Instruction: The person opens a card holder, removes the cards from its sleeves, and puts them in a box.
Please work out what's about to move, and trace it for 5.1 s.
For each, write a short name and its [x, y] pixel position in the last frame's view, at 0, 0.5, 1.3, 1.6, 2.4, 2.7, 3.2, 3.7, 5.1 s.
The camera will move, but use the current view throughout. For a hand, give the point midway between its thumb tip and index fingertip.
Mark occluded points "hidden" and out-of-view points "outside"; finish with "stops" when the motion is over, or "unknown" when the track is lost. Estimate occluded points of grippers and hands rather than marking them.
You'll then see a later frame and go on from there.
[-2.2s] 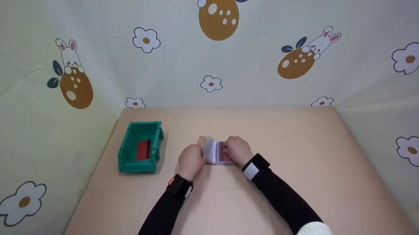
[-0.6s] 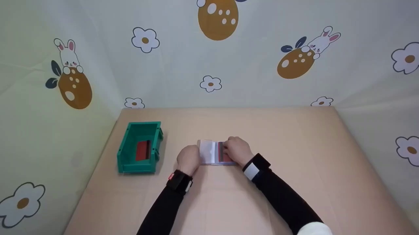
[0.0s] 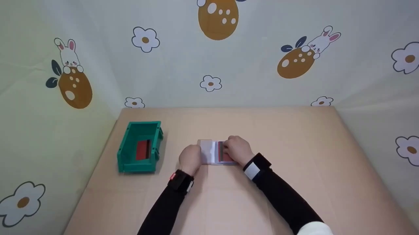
red card with black stripe: [224, 151] [224, 151] [224, 151] [224, 151] [224, 151] [224, 151] [225, 151] [225, 151] [209, 149]
left hand: [195, 157] [195, 156] [195, 156] [195, 156] [206, 152] [212, 154] [213, 156] [216, 155] [197, 154]
right hand: [222, 152] [232, 148] [230, 154] stops

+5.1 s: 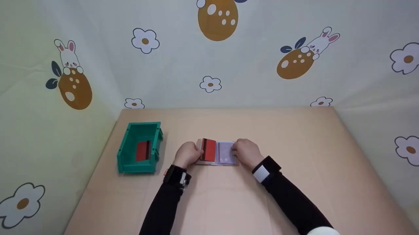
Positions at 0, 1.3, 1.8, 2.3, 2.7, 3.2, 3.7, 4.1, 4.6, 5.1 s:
red card with black stripe: [209, 150] [187, 127] [145, 130] [143, 139] [146, 148] [146, 151] stops
left hand: [197, 155] [176, 134] [134, 136] [130, 146] [132, 150] [134, 149] [152, 141] [177, 141] [197, 150] [198, 152]

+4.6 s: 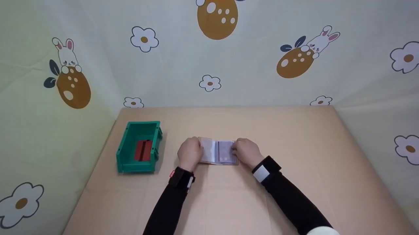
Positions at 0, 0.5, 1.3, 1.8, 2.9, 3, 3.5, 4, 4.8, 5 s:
left hand: [197, 150] [198, 151] [197, 153] [197, 152] [197, 153] [197, 153] [197, 152] [212, 155] stops

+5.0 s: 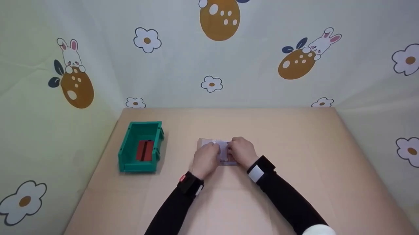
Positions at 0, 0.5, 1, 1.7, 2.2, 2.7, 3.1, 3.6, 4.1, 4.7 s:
left hand: [214, 157] [200, 158] [195, 158] [195, 156] [195, 157] [195, 157] [195, 157] [200, 153] [214, 154] [217, 154]

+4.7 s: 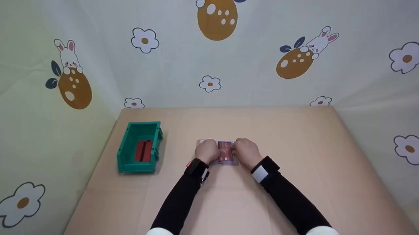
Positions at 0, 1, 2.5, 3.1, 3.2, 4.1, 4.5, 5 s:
red card with gold lettering: [225, 151] [216, 150] [190, 134] [140, 131] [139, 133] [143, 145] [144, 150] [144, 150]
left hand: [215, 154] [206, 150] [179, 138] [130, 139] [128, 140] unknown

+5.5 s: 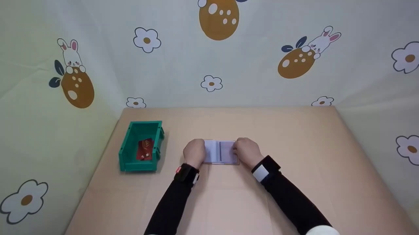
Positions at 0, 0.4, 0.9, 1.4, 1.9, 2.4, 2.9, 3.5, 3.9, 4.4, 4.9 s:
left hand: [199, 151] [199, 151] [199, 151] [199, 152] [199, 152] [208, 153] [222, 155] [218, 155] [208, 154] [199, 156] [198, 157]

